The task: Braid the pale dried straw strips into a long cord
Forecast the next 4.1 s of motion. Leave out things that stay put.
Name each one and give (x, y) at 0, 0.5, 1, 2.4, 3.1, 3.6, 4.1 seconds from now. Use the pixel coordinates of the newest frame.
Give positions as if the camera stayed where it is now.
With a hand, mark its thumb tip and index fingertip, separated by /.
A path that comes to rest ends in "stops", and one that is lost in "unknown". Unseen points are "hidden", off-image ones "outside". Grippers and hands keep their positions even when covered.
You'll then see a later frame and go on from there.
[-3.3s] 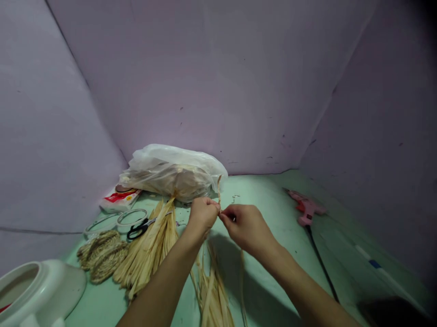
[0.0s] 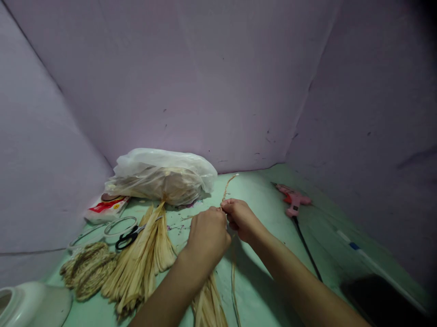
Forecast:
partly braided pale straw strips: (223, 202) (216, 209) (214, 211) (209, 210) (231, 220) (216, 206) (216, 207)
left hand: (223, 225)/(225, 222) (219, 208)/(220, 219) (213, 217)/(213, 221) (206, 214)/(207, 211) (233, 218)/(229, 223) (217, 205)/(215, 208) (213, 207)/(212, 204)
right hand: (222, 208)/(224, 208) (215, 214)/(217, 218) (214, 215)/(215, 215) (209, 236)/(209, 239) (224, 196)/(226, 203) (215, 207)/(218, 213) (218, 208)/(219, 209)

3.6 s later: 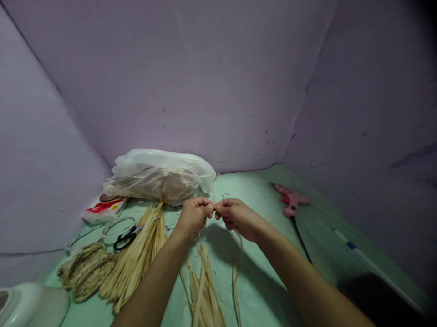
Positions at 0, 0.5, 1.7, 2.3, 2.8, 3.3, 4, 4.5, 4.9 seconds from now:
partly braided pale straw strips: (214, 206) (215, 207) (209, 207) (210, 205) (205, 206) (218, 211) (238, 223) (217, 207) (215, 211)
left hand: (215, 205)/(213, 208) (211, 207)/(210, 204) (213, 213)/(215, 218) (211, 210)/(212, 215) (205, 208)/(209, 209) (217, 212)/(217, 216) (236, 224)/(233, 235) (219, 207)/(222, 212) (215, 207)/(215, 201)
right hand: (213, 208)/(216, 213) (216, 208)/(217, 209) (211, 210)/(212, 216) (213, 210)/(210, 205) (210, 223)/(207, 224) (228, 190)/(227, 194) (231, 192)/(229, 199) (216, 208)/(214, 212) (218, 209)/(216, 209)

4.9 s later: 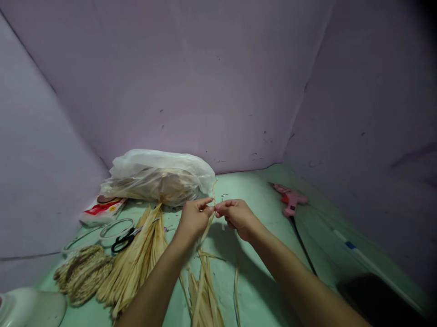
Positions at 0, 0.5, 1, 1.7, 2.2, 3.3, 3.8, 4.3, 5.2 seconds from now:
partly braided pale straw strips: (214, 212) (221, 202) (211, 208) (212, 209) (209, 210) (222, 218) (238, 233) (230, 226) (241, 227)
left hand: (214, 208)/(215, 201) (226, 226)/(227, 226) (217, 209)/(215, 218) (211, 214)/(215, 219) (206, 210)/(209, 213) (217, 222)/(222, 226) (230, 243)/(227, 248) (222, 231)/(221, 237) (232, 248)/(234, 251)
right hand: (217, 210)/(215, 210) (219, 203)/(220, 204) (212, 213)/(213, 218) (213, 214)/(209, 204) (213, 214)/(212, 218) (224, 196)/(223, 201) (225, 206)/(225, 213) (232, 192)/(228, 196) (232, 204)/(232, 204)

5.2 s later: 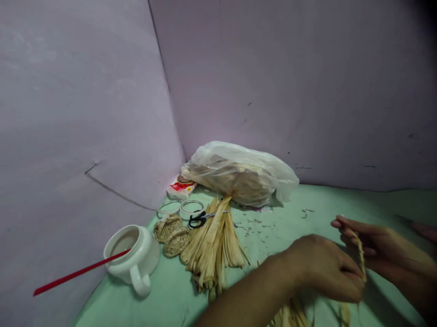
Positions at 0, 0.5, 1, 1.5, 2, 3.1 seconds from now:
partly braided pale straw strips: (363, 263) (357, 265) (323, 248) (314, 232) (297, 210) (310, 226)
left hand: (348, 285)/(349, 291) (352, 287)/(350, 292) (320, 246)/(322, 256) (308, 236)/(311, 245) (290, 213)/(292, 221) (302, 221)/(302, 229)
right hand: (335, 224)/(340, 225) (328, 223)/(326, 225) unknown

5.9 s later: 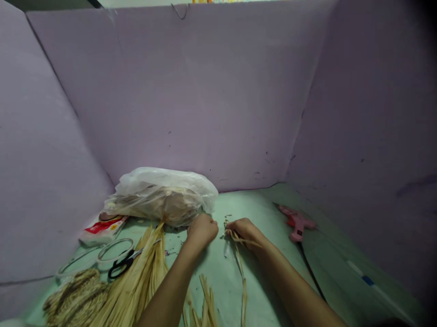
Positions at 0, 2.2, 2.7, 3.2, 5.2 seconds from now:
partly braided pale straw strips: (233, 236) (226, 229) (228, 228) (229, 236) hidden

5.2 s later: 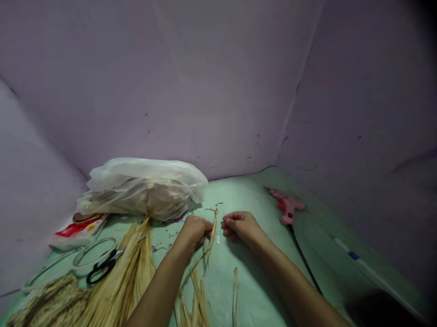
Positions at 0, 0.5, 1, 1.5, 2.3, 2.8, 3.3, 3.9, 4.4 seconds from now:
right hand: (224, 221)/(222, 223) (217, 222)/(213, 222) (216, 225)/(214, 225) (218, 227)/(214, 224) (214, 222)/(212, 225) (219, 229)/(219, 228) (225, 226)/(220, 226) (221, 222)/(218, 226) (220, 224)/(217, 226)

